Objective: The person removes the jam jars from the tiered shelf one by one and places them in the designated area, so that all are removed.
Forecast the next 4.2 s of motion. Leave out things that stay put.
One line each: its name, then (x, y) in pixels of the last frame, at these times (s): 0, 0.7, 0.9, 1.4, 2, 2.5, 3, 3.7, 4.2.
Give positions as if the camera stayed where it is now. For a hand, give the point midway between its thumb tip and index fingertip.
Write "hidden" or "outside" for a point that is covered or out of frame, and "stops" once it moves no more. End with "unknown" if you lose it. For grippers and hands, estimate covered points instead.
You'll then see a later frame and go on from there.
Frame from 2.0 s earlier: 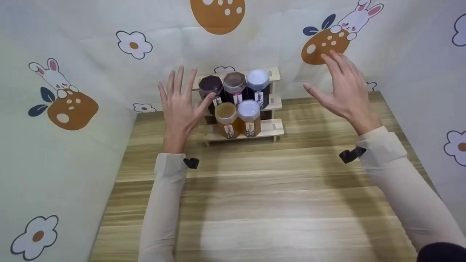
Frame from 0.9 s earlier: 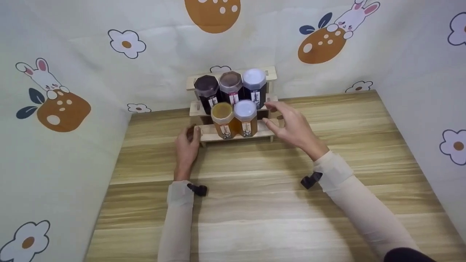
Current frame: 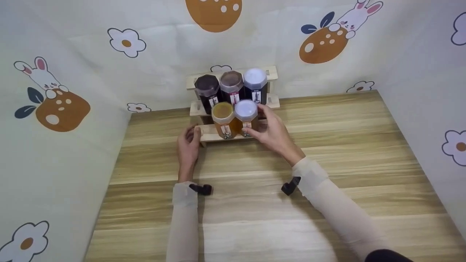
amber jam jar with white lid: (247, 118) (247, 118) (251, 118) (278, 116) (298, 114) (296, 106) (292, 97) (289, 94) (289, 93)
right hand: (246, 119) (246, 122) (249, 122) (276, 121) (295, 118) (294, 112) (290, 105) (287, 102) (289, 95)

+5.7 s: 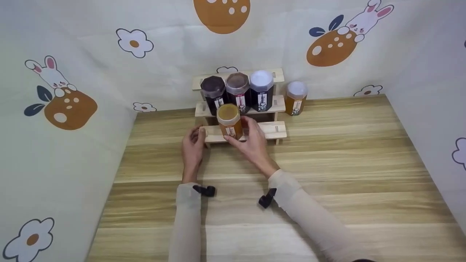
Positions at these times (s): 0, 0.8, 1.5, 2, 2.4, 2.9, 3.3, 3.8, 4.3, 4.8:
orange jam jar with yellow lid: (230, 122) (236, 124) (265, 123) (289, 118) (304, 114) (311, 115) (315, 111) (318, 100) (316, 96) (316, 96)
right hand: (230, 129) (236, 130) (262, 129) (286, 125) (300, 120) (308, 121) (312, 117) (315, 108) (313, 105) (314, 104)

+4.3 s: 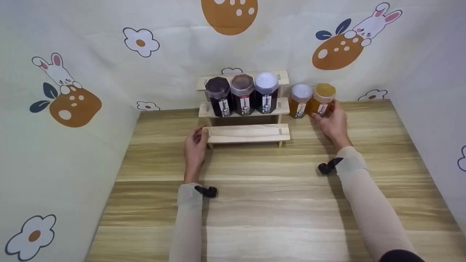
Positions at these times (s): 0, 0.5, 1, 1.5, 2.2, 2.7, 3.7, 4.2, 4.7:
dark jam jar with white lid: (267, 92) (267, 92) (267, 92) (267, 92) (267, 92) (266, 92) (286, 98) (304, 100) (311, 107)
right hand: (317, 108) (318, 107) (325, 95) (299, 94) (265, 100) (264, 98) (284, 103) (299, 107) (307, 114)

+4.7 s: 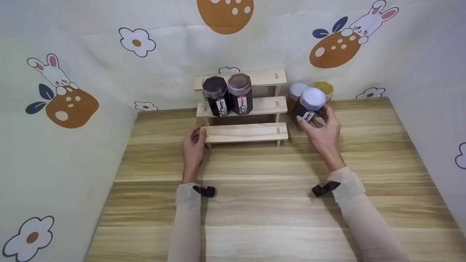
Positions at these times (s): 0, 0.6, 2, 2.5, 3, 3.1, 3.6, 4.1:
dark jam jar with white lid: (309, 106) (303, 118) (299, 117) stops
right hand: (305, 113) (300, 123) (298, 107) (281, 100) (251, 104) (247, 104) (240, 100) (241, 100)

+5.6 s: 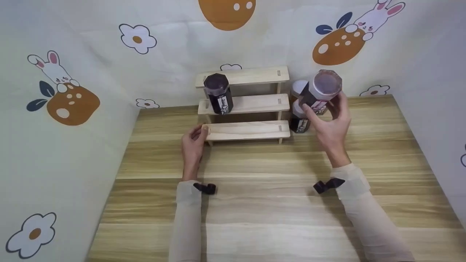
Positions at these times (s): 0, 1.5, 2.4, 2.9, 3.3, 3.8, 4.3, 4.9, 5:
dark red jam jar with brown lid: (320, 92) (326, 114) stops
right hand: (314, 99) (324, 120) (322, 118) (328, 112) (323, 99) (281, 95) (241, 100) (222, 101) (221, 101)

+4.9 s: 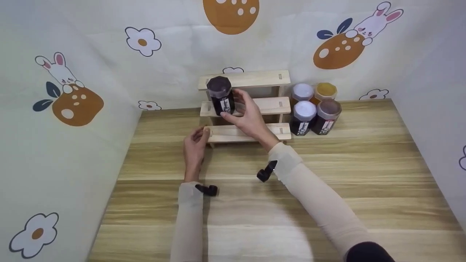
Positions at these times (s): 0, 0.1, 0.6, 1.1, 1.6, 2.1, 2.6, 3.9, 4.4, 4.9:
dark jam jar with black lid: (221, 95) (221, 95) (221, 95) (224, 97) (230, 101) (252, 103) (301, 91) (366, 101) (358, 110) (353, 116)
right hand: (224, 104) (224, 104) (221, 100) (223, 103) (228, 107) (249, 108) (296, 98) (360, 107) (354, 113) (348, 119)

